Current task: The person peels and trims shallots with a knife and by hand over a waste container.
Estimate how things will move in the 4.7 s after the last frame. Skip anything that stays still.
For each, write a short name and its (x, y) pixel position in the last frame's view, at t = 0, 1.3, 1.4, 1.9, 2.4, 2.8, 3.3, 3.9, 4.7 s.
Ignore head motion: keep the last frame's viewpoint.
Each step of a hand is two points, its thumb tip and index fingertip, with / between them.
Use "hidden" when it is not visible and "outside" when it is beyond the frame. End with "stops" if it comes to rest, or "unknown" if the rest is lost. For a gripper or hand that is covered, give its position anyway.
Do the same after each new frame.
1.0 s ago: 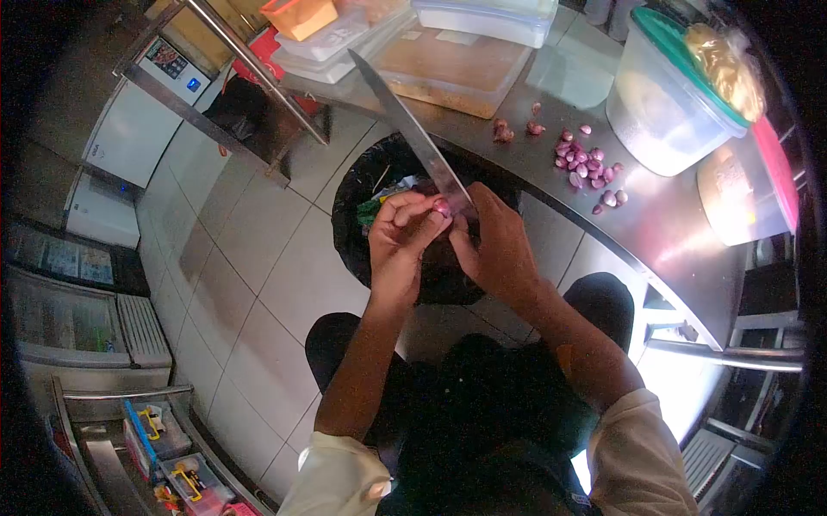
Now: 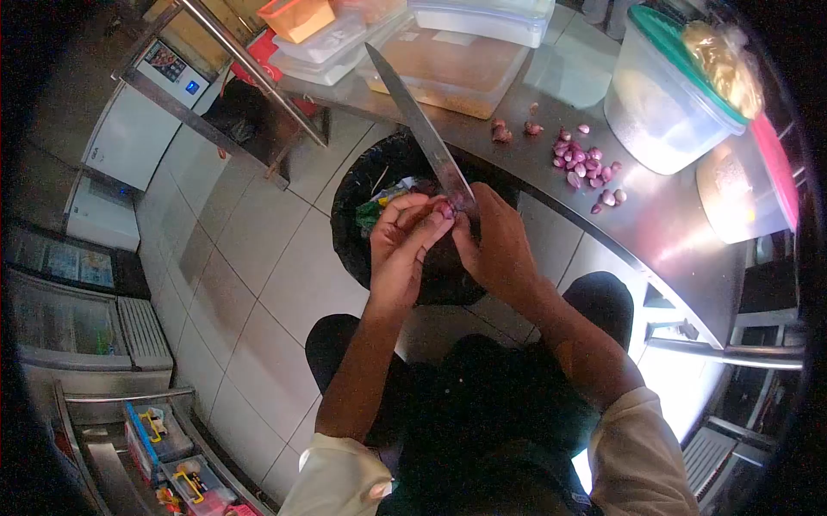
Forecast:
large kitchen knife: (434, 151) (447, 146) (448, 145) (460, 137) (417, 162) (421, 166) (433, 154) (415, 176) (416, 170)
left hand: (431, 214)/(425, 196) (430, 210)/(435, 195) (429, 211)/(436, 195) (424, 209)/(430, 192) (426, 213)/(429, 195) (435, 218)/(436, 200) (428, 212)/(435, 193) (431, 216)/(438, 198) (427, 211)/(435, 209)

